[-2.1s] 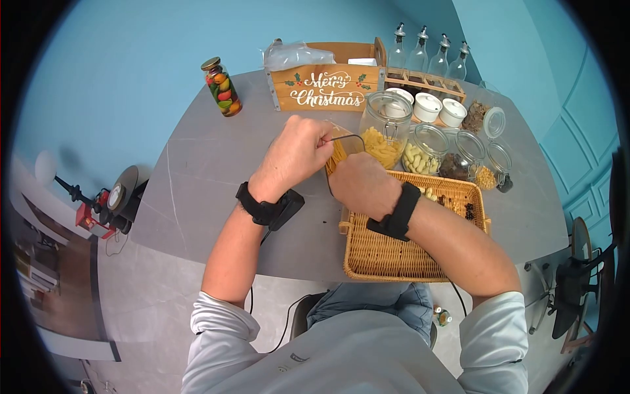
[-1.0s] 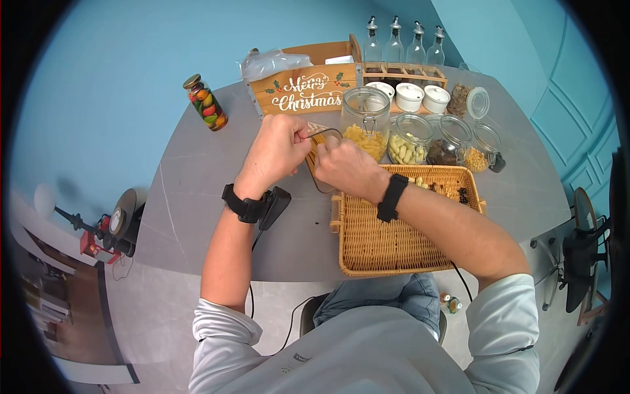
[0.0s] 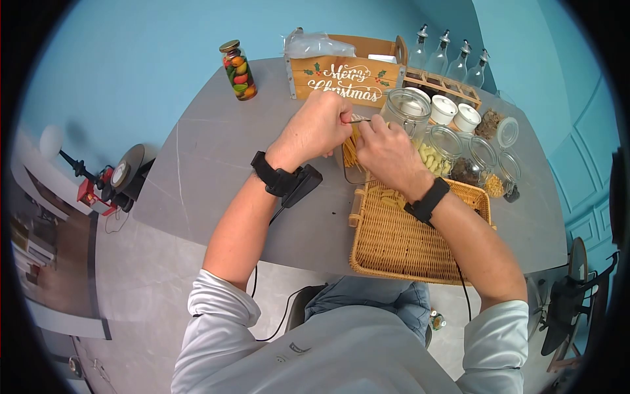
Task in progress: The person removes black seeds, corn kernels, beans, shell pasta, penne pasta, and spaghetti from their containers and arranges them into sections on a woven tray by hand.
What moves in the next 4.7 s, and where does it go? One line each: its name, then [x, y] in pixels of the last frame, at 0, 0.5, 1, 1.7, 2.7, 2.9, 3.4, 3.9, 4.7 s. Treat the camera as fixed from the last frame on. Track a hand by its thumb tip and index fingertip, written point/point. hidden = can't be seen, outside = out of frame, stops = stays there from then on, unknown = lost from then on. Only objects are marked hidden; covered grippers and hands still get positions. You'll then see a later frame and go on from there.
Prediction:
left hand: [340, 125]/[337, 131] [343, 123]/[338, 131] [340, 125]/[337, 130] [344, 127]/[340, 134] [350, 126]/[346, 131] [347, 128]/[343, 134] [350, 132]/[347, 138] [349, 127]/[344, 131] [355, 129]/[351, 133]
right hand: [372, 149]/[375, 147] [375, 167]/[375, 162] [362, 154]/[359, 146] [354, 160]/[349, 149] [330, 130]/[324, 138] [325, 130]/[321, 136] [331, 141]/[325, 141] [334, 131]/[337, 139] [346, 138]/[345, 141]

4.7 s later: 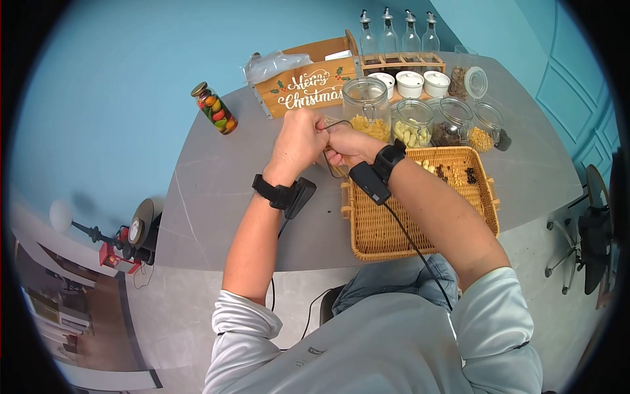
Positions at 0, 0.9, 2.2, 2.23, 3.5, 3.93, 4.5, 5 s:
tall clear plastic spaghetti container: [335, 146] [327, 138] [304, 137] stops
bunch of dry spaghetti: [330, 150] [350, 145] [402, 171] [403, 173] [424, 207] [408, 200] stops
left hand: [318, 130]/[316, 134] [306, 117]/[304, 124] [289, 97]/[285, 97] [289, 97]/[285, 97] [413, 218]/[400, 215] [411, 211]/[390, 217] [417, 211]/[407, 215] [416, 214]/[408, 217]
right hand: [316, 140]/[316, 143] [345, 144]/[338, 144] [414, 180]/[398, 174] [416, 182]/[399, 175] [427, 190]/[420, 202] [442, 176]/[424, 203] [437, 220]/[421, 219] [422, 241]/[419, 234]

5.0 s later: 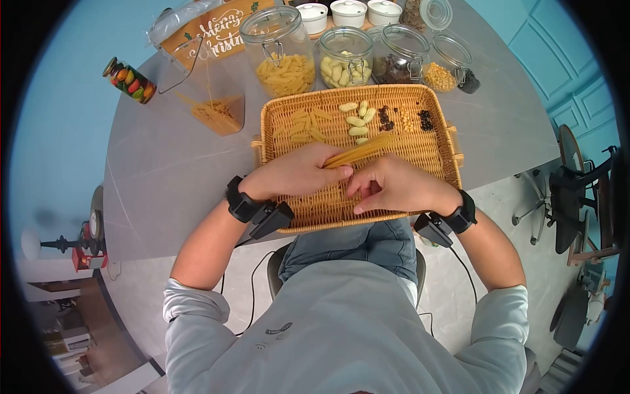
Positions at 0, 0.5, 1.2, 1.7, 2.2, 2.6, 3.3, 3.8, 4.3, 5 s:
bunch of dry spaghetti: [345, 157] [338, 143] [337, 129] [348, 149] [355, 163] [351, 171] [347, 185] [346, 185] [340, 180] [347, 184]
left hand: [348, 175]/[339, 176] [356, 156]/[348, 174] [348, 148]/[333, 173] [359, 167]/[359, 192] [357, 181]/[342, 195] [360, 190]/[339, 202] [363, 195]/[364, 193] [365, 202]/[361, 200] [348, 194]/[328, 185] [348, 192]/[357, 159]
right hand: [357, 210]/[354, 199] [365, 178]/[368, 184] [374, 134]/[371, 150] [375, 124]/[379, 174] [437, 76]/[420, 78] [356, 126]/[372, 158] [343, 167]/[370, 188] [341, 187]/[359, 202] [342, 186]/[365, 196] [347, 191]/[366, 198]

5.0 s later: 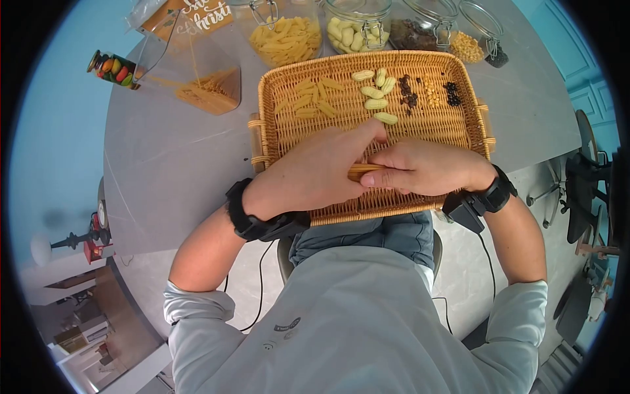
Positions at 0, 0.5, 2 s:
bunch of dry spaghetti: [365, 170] [365, 167] [365, 150]
left hand: [366, 180]/[377, 141] [349, 115]/[365, 142] [307, 109]/[334, 120]
right hand: [365, 180]/[386, 185] [371, 177]/[399, 186] [349, 172]/[355, 173]

